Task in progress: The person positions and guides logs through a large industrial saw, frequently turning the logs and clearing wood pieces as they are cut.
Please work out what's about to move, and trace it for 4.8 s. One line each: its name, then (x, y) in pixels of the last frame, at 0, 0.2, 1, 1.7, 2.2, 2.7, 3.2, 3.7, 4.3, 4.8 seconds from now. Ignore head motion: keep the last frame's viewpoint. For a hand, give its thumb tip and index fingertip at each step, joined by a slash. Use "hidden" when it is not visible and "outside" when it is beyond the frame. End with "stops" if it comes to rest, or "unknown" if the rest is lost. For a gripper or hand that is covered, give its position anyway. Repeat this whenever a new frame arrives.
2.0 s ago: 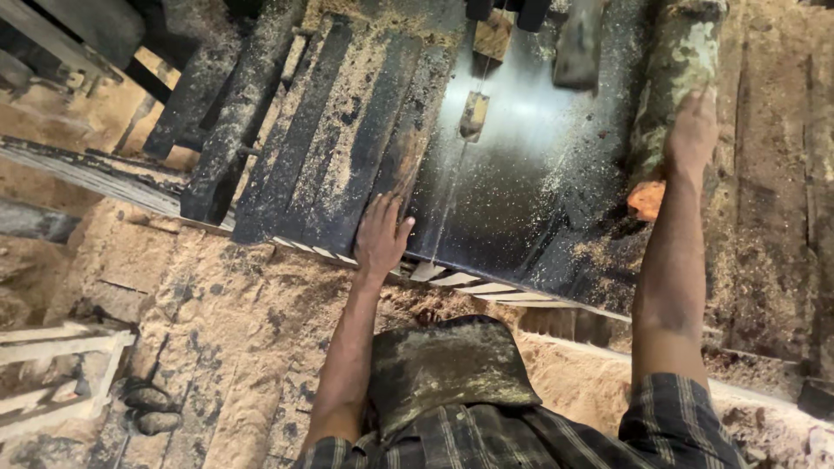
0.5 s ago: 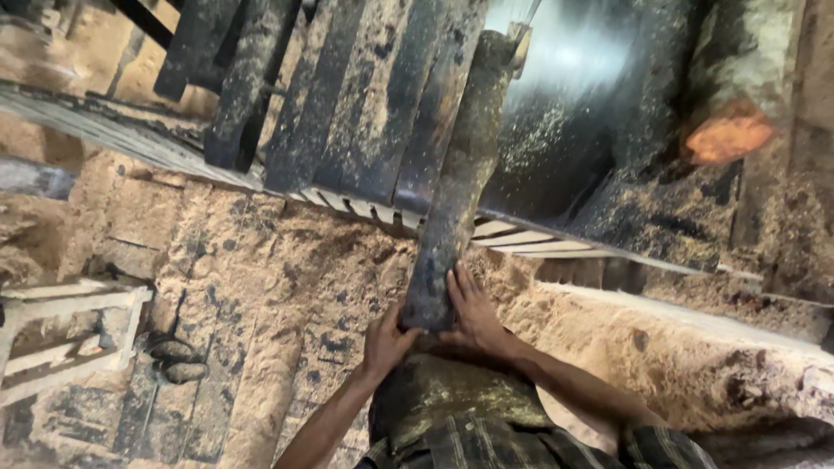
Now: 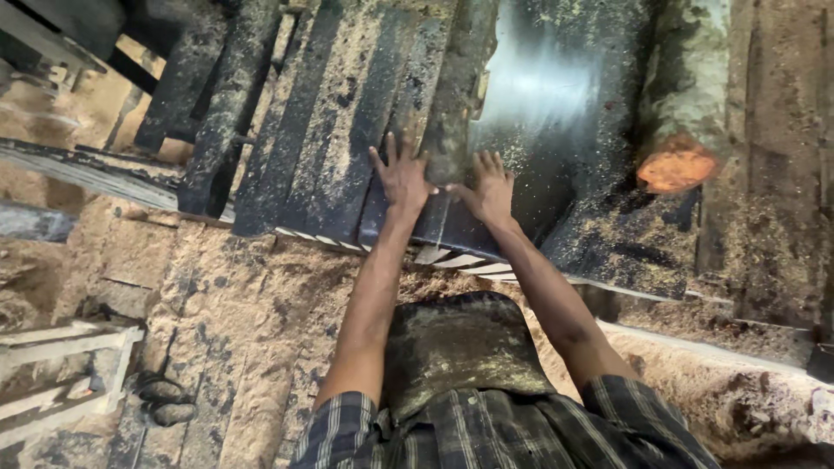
lichen-spotted log with orange end: (685, 85) (685, 85) (707, 80) (637, 228) (557, 216) (540, 227) (500, 306) (477, 335) (472, 321) (480, 274)
left hand: (435, 192)/(428, 160) (439, 211)/(425, 165) (434, 226)/(419, 198) (591, 451)/(610, 410) (480, 324)/(478, 302) (511, 360)/(472, 284) (428, 402)/(452, 411) (415, 436)/(435, 434) (414, 428)/(432, 424) (425, 379)/(444, 379)
right hand: (447, 189)/(475, 149) (527, 156)/(568, 109) (658, 115)/(720, 97) (606, 356)/(591, 340) (562, 317)/(510, 301) (529, 305)/(503, 284) outside/(510, 423) outside/(510, 444) outside/(514, 432) (470, 464)/(523, 383)

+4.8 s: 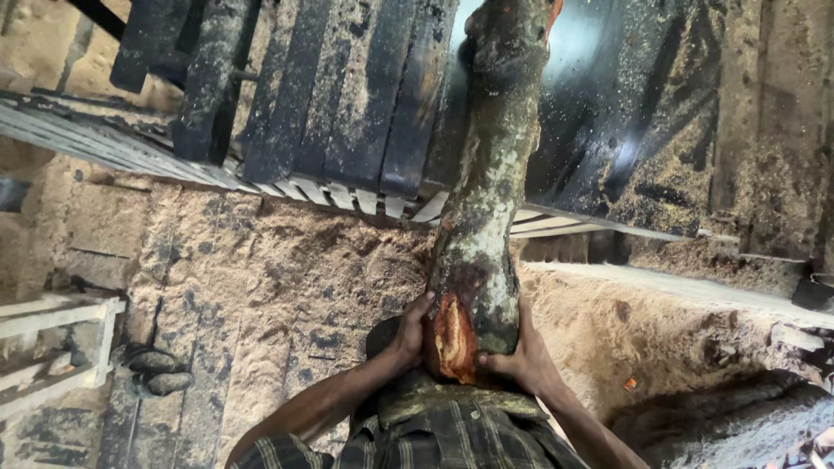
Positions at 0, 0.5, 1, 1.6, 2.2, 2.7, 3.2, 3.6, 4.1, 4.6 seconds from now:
lichen-spotted log with orange end: (493, 176) (496, 119) (506, 55) outside outside outside outside outside (606, 22) (520, 177)
left hand: (430, 294)/(446, 296) (433, 253)/(451, 254) (450, 199)/(448, 198) (476, 146)/(446, 132) (472, 67)/(438, 66) (369, 94)/(338, 72) (367, 93)/(340, 69) (366, 98)/(340, 79) (443, 146)/(430, 127) (458, 260)/(472, 262)
right hand: (479, 362)/(524, 292) (480, 317)/(520, 249) (496, 243)/(531, 184) (503, 156)/(530, 108) (512, 53)/(534, 12) outside outside outside (569, 99)/(619, 46) (470, 279)/(512, 227)

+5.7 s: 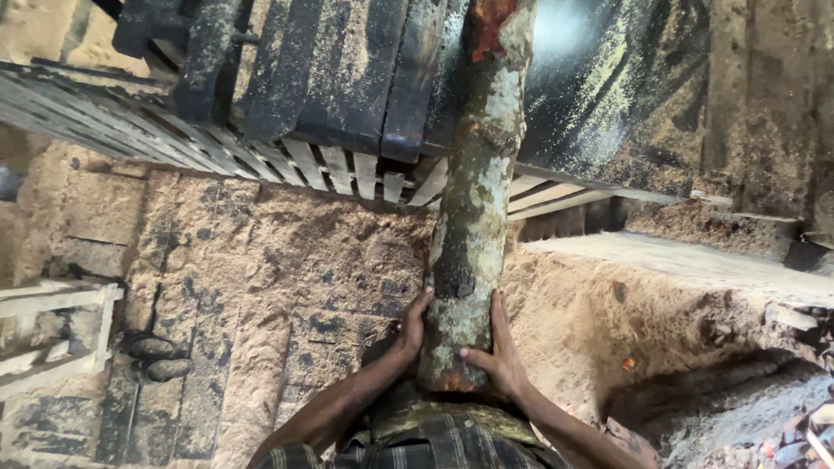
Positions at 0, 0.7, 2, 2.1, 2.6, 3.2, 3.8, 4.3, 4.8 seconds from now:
lichen-spotted log with orange end: (485, 169) (489, 130) (491, 38) (491, 26) outside outside outside outside outside
left hand: (427, 289)/(444, 290) (430, 274)/(445, 275) (446, 243)/(437, 209) (440, 234)/(433, 205) (437, 167)/(440, 168) (454, 65)/(454, 69) (371, 58)/(355, 41) (365, 44)/(344, 32) (369, 59)/(352, 48)
right hand: (462, 354)/(503, 293) (482, 352)/(509, 274) (495, 254)/(510, 187) (498, 236)/(512, 173) (498, 176)/(507, 133) (509, 73)/(510, 57) outside outside outside

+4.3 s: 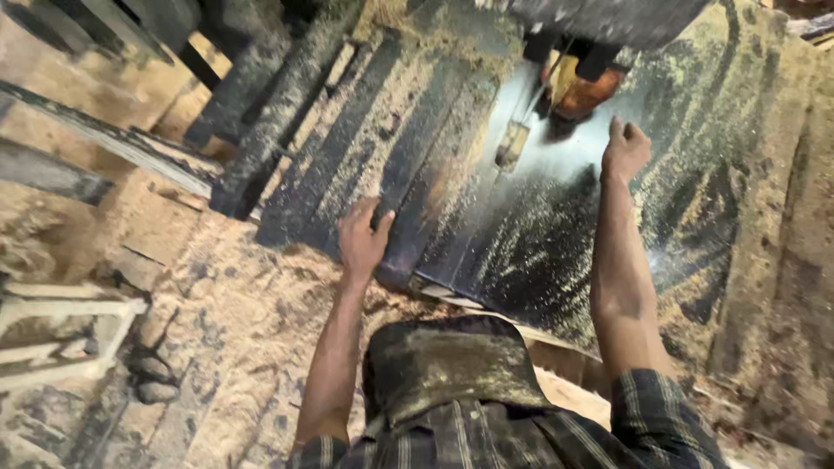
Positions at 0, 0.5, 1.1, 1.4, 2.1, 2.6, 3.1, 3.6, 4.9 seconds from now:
lichen-spotted log with orange end: (589, 81) (590, 123) (504, 322) (437, 370) (456, 323) (467, 241) (473, 182) (480, 169) (458, 100)
left hand: (391, 210)/(375, 194) (393, 218)/(381, 203) (424, 410)/(445, 415) outside (367, 419)/(395, 423) (386, 339)/(414, 346) (374, 267)/(400, 266) (401, 283)/(411, 254) (402, 156)/(410, 147)
right hand: (617, 111)/(625, 135) (622, 137)/(663, 134) (419, 466)/(482, 401) outside outside/(428, 422) (386, 387)/(444, 329) (407, 288)/(462, 240) (450, 277)/(475, 262) (530, 372)/(531, 361)

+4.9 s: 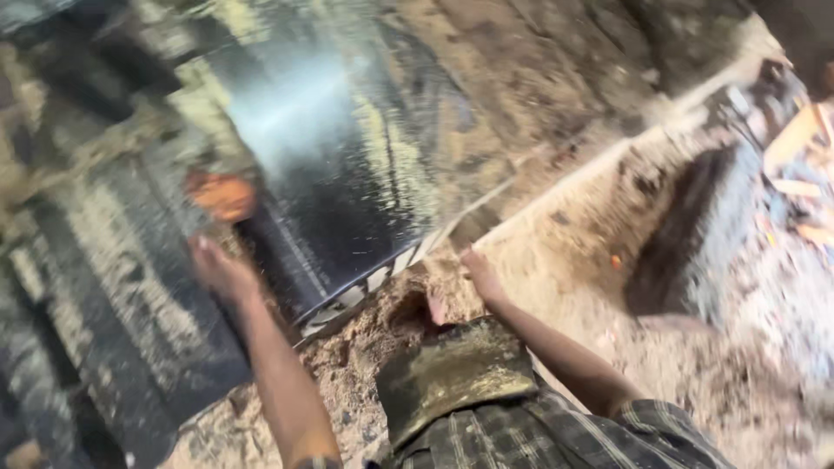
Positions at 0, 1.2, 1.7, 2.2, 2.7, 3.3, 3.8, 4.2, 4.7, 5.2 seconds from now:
lichen-spotted log with orange end: (202, 163) hidden hidden outside hidden hidden hidden hidden hidden hidden
long brown knobby log: hidden outside (675, 14) (576, 63) (544, 81) (566, 45) (514, 38) (493, 60) (571, 11) (573, 33)
dark wooden spacer block: (291, 205) (291, 205) (291, 205) (291, 205) (291, 205) (291, 205) (306, 233) (360, 332) (227, 248) (284, 280)
left hand: (205, 243)/(208, 230) (746, 92)/(729, 94) (744, 122)/(743, 98) (616, 157)/(585, 121) (585, 192)/(563, 161) (361, 249)/(334, 278) (356, 330)/(355, 321) (421, 378)/(392, 370) (295, 278)/(228, 280) (602, 126)/(548, 105)
right hand: (466, 253)/(463, 246) (741, 113)/(739, 113) (710, 148)/(741, 130) (694, 167)/(698, 151) (589, 153)/(561, 156) (627, 146)/(605, 144) (602, 138)/(585, 137) (595, 160)/(574, 152) (641, 66)/(626, 80) (613, 71)/(592, 81)

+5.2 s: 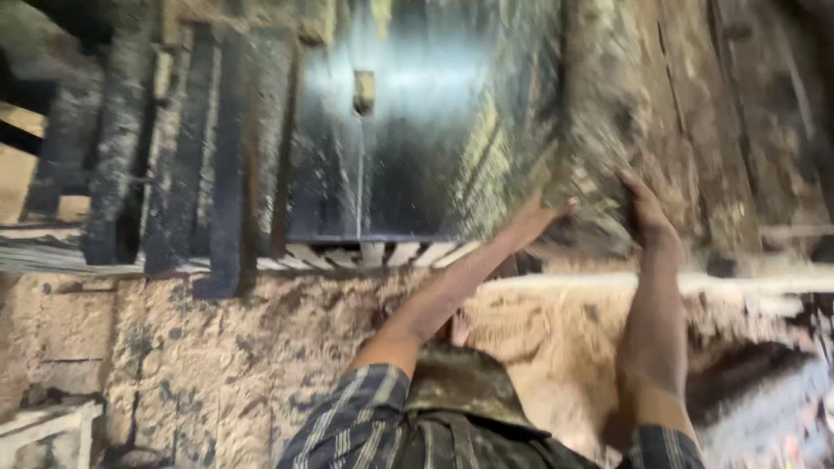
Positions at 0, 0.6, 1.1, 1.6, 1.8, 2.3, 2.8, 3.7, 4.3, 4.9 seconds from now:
long brown knobby log: (603, 111) (579, 194) (512, 189) (444, 202) (427, 218) (432, 301) (442, 353) (427, 358) (415, 331) (410, 260)
left hand: (574, 203)/(547, 163) (526, 350)/(519, 324) (483, 307)/(515, 320) (375, 310)/(419, 328) (368, 334)/(407, 337) (368, 442)/(402, 446) outside outside outside (376, 423)/(405, 415)
right hand: (629, 168)/(611, 170) (572, 324)/(613, 296) (562, 325)/(572, 299) (469, 385)/(476, 319) (434, 392)/(465, 334) outside/(460, 445) outside outside outside outside/(460, 416)

